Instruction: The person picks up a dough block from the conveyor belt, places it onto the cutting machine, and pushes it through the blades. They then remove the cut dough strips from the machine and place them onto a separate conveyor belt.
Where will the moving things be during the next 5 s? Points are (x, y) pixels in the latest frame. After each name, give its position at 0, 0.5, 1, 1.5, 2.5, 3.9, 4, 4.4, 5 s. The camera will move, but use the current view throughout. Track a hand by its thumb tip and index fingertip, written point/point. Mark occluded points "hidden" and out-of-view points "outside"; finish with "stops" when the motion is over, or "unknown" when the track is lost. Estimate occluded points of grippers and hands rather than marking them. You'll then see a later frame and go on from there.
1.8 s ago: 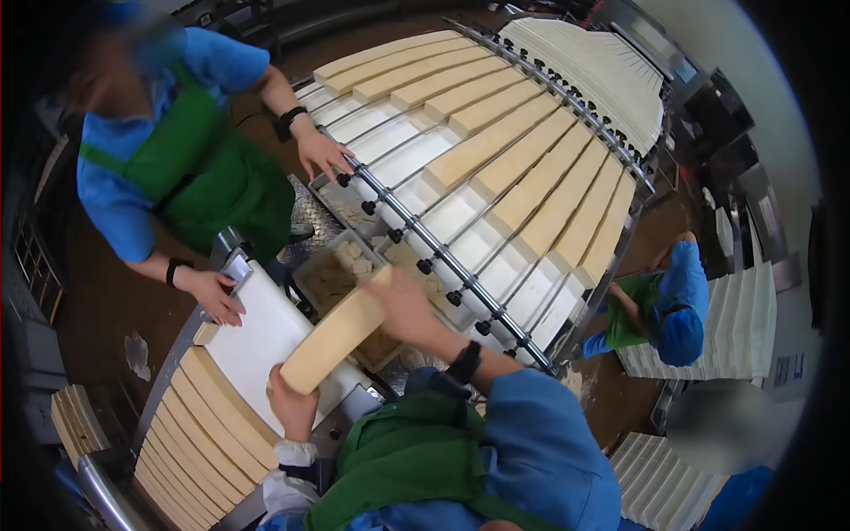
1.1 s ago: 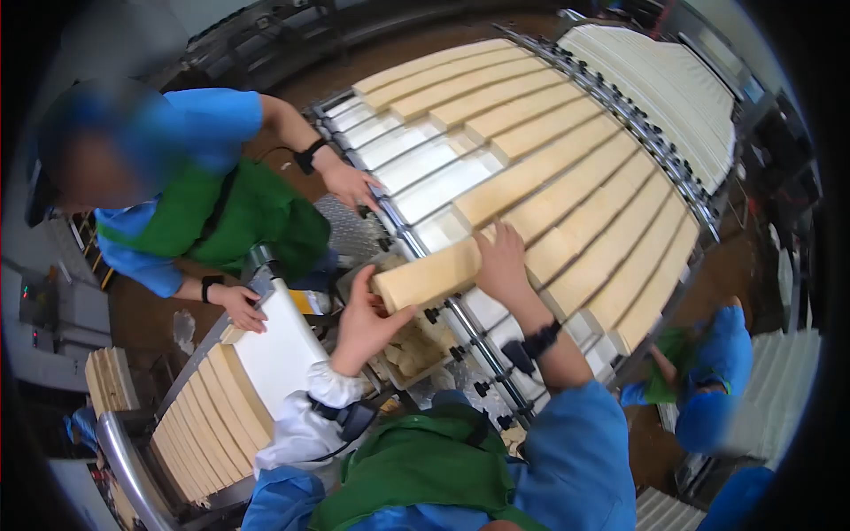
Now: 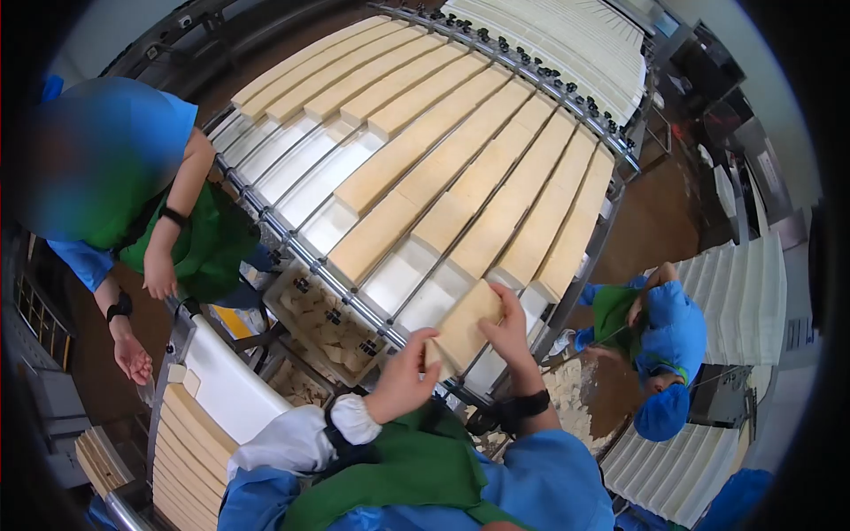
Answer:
short beige dough block: (467, 325) (498, 305) (506, 280) (489, 309) (489, 309) (489, 309) (489, 309) hidden hidden
small dough end piece: (436, 356) (476, 313) (352, 334) hidden hidden hidden hidden hidden hidden
left hand: (438, 364)/(434, 334) (474, 322)/(467, 296) (356, 343)/(338, 322) (249, 410)/(244, 402) (258, 422)/(251, 415) (241, 437)/(226, 427) (245, 443)/(231, 436) (252, 466)/(242, 461) (260, 475)/(237, 465)
right hand: (479, 320)/(488, 286) (491, 313)/(507, 281) (449, 290)/(483, 263) (350, 332)/(374, 294) (357, 348)/(365, 303) (356, 354)/(359, 307) (356, 356)/(353, 310) (289, 385)/(261, 350) (204, 442)/(182, 430)

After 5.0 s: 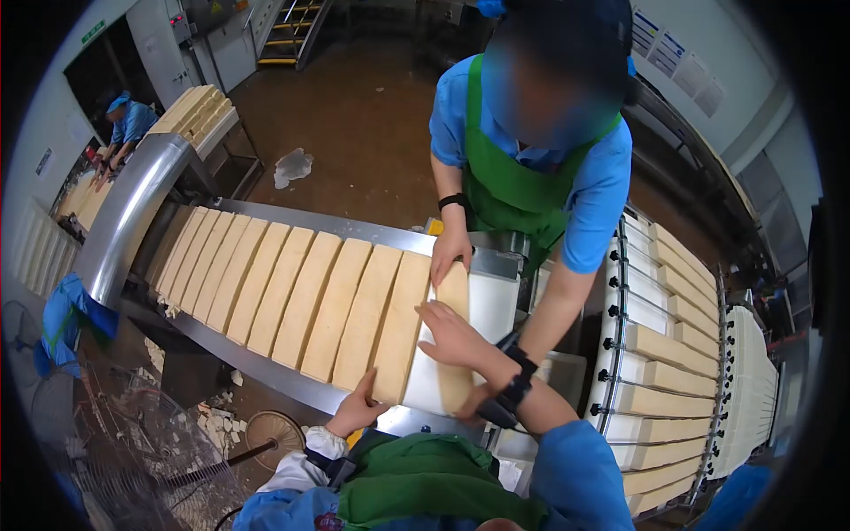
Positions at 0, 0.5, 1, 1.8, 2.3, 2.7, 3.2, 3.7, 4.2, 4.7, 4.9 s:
long beige dough block: (401, 327) (393, 320) (413, 326) (552, 398) (618, 526) (636, 519) (645, 508) (646, 508) hidden hidden hidden
long beige dough block: (335, 308) (335, 308) (335, 308) (335, 308) (335, 308) (335, 308) (335, 308) (335, 308) (335, 308) (391, 333) (390, 330)
small dough end piece: hidden hidden hidden hidden hidden hidden (579, 516) (594, 442) hidden hidden hidden
left hand: (389, 406)/(371, 369) (387, 405)/(378, 369) (401, 405)/(399, 372) (470, 404)/(473, 370) outside/(564, 521) (579, 530)/(582, 511) (573, 518)/(584, 498) (593, 451)/(594, 423) (423, 408)/(409, 394) (381, 403)/(365, 374) (379, 398)/(366, 370)
right hand: (423, 343)/(419, 308) (399, 291)/(410, 263) (421, 284)/(441, 269) (561, 406)/(573, 380) (611, 528)/(628, 506) (627, 518)/(642, 502) (579, 524)/(592, 511) (590, 491)/(601, 477) (478, 401)/(473, 380) (389, 286)/(402, 258) (390, 284)/(403, 260)

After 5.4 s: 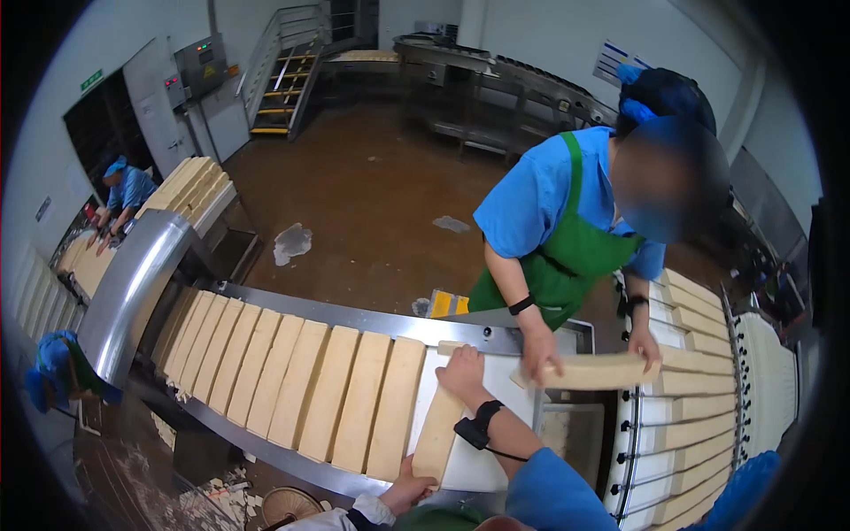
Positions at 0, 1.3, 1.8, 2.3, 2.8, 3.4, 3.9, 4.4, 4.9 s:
long beige dough block: (441, 422) (689, 464) (707, 453) (724, 443) (711, 432) (713, 465) stops
small dough end piece: hidden hidden (624, 465) (628, 467) (614, 445) (604, 480) hidden hidden hidden
left hand: (437, 485)/(420, 460) (634, 493)/(644, 458) (639, 471)/(632, 455) (635, 465)/(642, 450) (610, 450)/(610, 432) (577, 464)/(575, 447) (503, 427)/(493, 408) (532, 453)/(529, 437) (598, 420)/(611, 385)
right hand: (443, 369)/(459, 357) (660, 475)/(667, 451) (652, 479)/(658, 476) (651, 468)/(668, 450) (637, 445)/(665, 426) (638, 456)/(673, 438) (608, 491)/(641, 473) stops

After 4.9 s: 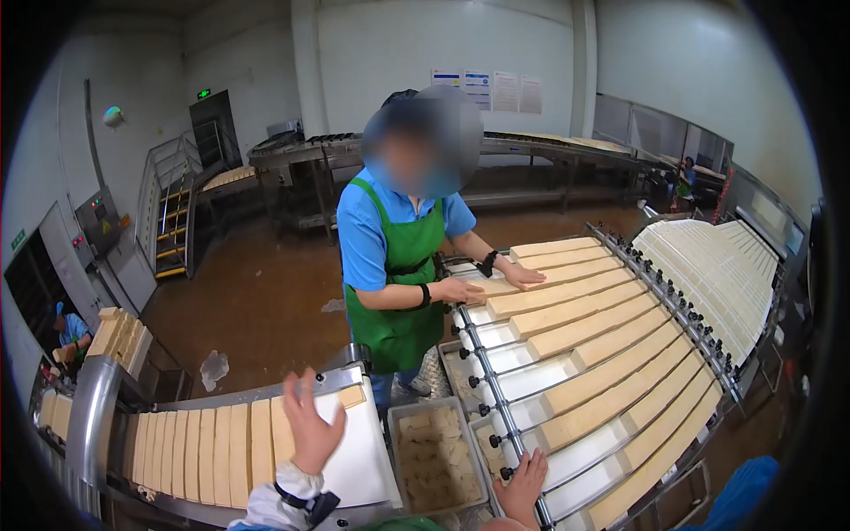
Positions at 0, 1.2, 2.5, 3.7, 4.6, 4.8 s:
long beige dough block: (284, 441) (284, 441) (292, 450) (500, 454) (602, 430) (604, 434)
left hand: (339, 409)/(308, 374) (370, 503)/(368, 488) (317, 507)/(312, 491) (448, 494)/(445, 456) (556, 469)/(552, 456) (548, 471)/(549, 454)
right hand: (498, 483)/(528, 454) (499, 485)/(515, 453) (292, 415)/(295, 396) (549, 455)/(551, 427) (561, 463)/(559, 447) (556, 471)/(560, 450)

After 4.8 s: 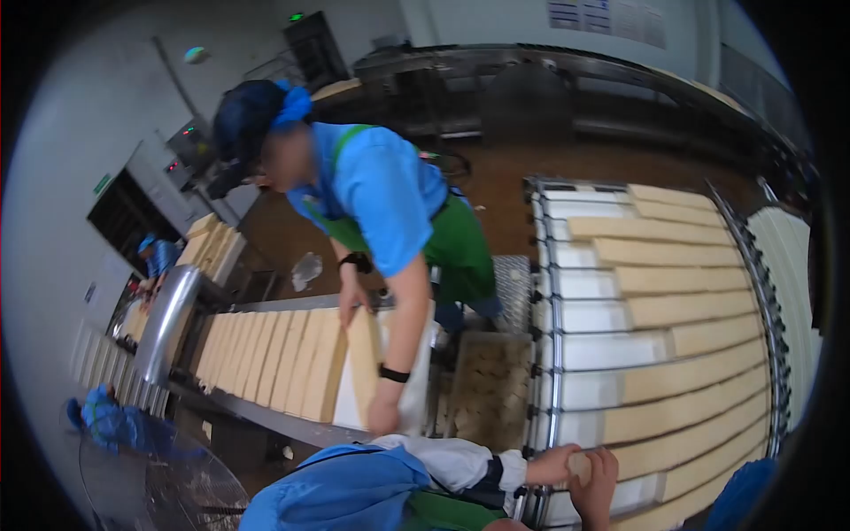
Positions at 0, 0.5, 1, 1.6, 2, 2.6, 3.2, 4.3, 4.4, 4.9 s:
long beige dough block: (637, 458) (650, 420) (650, 420) hidden hidden hidden hidden hidden hidden hidden
long beige dough block: (323, 365) (323, 365) (323, 365) (340, 367) (336, 367) (368, 370) (515, 350) (634, 344) stops
small dough end piece: (579, 466) (501, 396) hidden hidden hidden hidden hidden hidden hidden hidden
small dough end piece: hidden hidden hidden hidden hidden hidden hidden (562, 340) (540, 336) hidden
left hand: (566, 468)/(579, 448) (504, 407)/(495, 362) (386, 413)/(385, 396) (327, 419)/(316, 396) (321, 418)/(324, 400) (345, 420)/(338, 388) (463, 377)/(460, 340) (559, 358)/(564, 345) (544, 360)/(546, 339) (401, 359)/(393, 332)
right hand: (570, 477)/(585, 455) (552, 460)/(574, 440) (487, 421)/(505, 396) (336, 335)/(339, 314) (334, 326)/(339, 312) (385, 346)/(406, 324) (571, 363)/(582, 321) (569, 419)/(586, 402) (562, 421)/(580, 401) (523, 438)/(559, 417)

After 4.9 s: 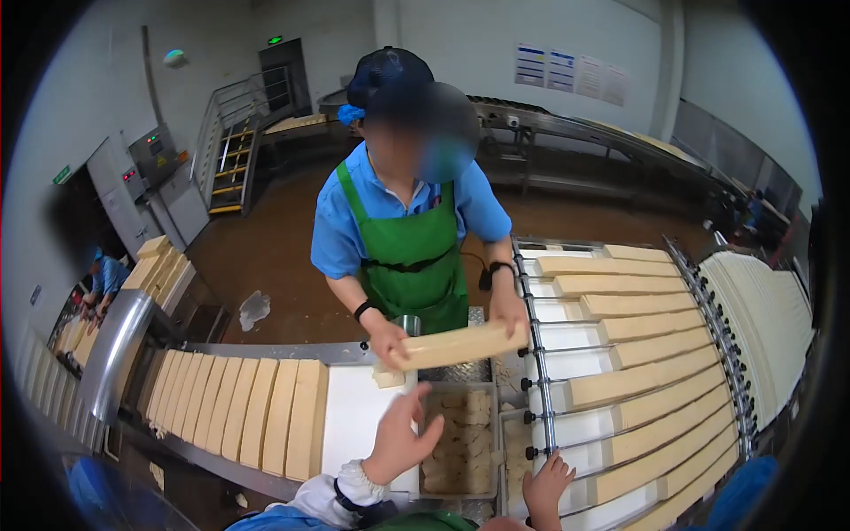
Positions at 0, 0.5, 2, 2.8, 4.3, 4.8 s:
long beige dough block: (307, 418) (307, 418) (307, 418) (347, 425) (505, 479) (585, 525)
left hand: (438, 421)/(427, 395) (433, 476)/(431, 461) (392, 470)/(388, 454) (333, 488)/(316, 463) (448, 502)/(449, 465) outside
right hand: (527, 476)/(558, 453) (530, 472)/(556, 449) (549, 443)/(587, 416) (331, 392)/(331, 370) (553, 486)/(569, 457) (632, 521)/(640, 487)

